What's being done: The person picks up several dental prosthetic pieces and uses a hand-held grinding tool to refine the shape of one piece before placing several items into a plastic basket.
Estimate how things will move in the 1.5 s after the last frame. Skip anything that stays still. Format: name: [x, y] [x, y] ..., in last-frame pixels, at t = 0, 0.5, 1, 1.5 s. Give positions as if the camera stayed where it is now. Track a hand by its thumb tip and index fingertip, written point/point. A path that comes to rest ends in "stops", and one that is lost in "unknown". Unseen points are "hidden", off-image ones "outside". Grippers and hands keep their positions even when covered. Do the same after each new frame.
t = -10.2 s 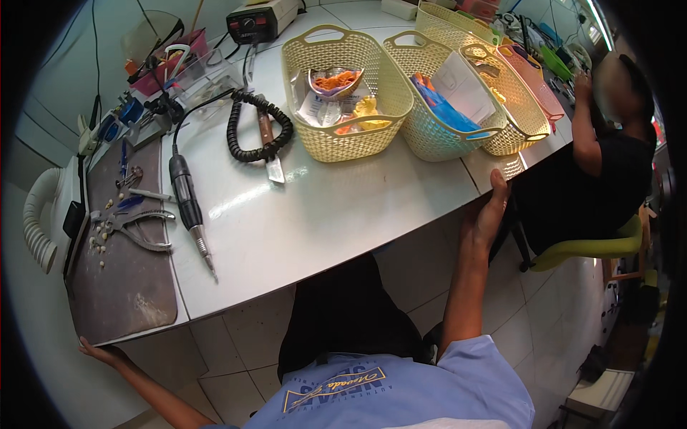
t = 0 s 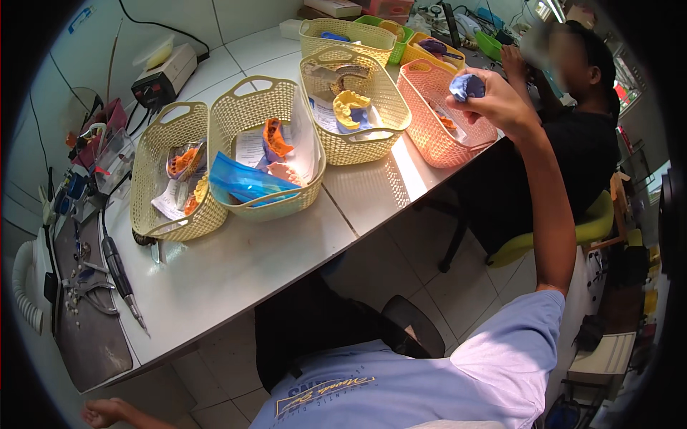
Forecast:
blue dental cast: [466, 87] [452, 111] [448, 110] [482, 75]
left hand: [83, 401]/[83, 409] [83, 400]/[70, 398] [147, 382]/[116, 366] [246, 349]/[237, 332]
right hand: [446, 104]/[452, 96] [452, 131]/[443, 104] [446, 130]/[437, 104] [467, 90]/[473, 78]

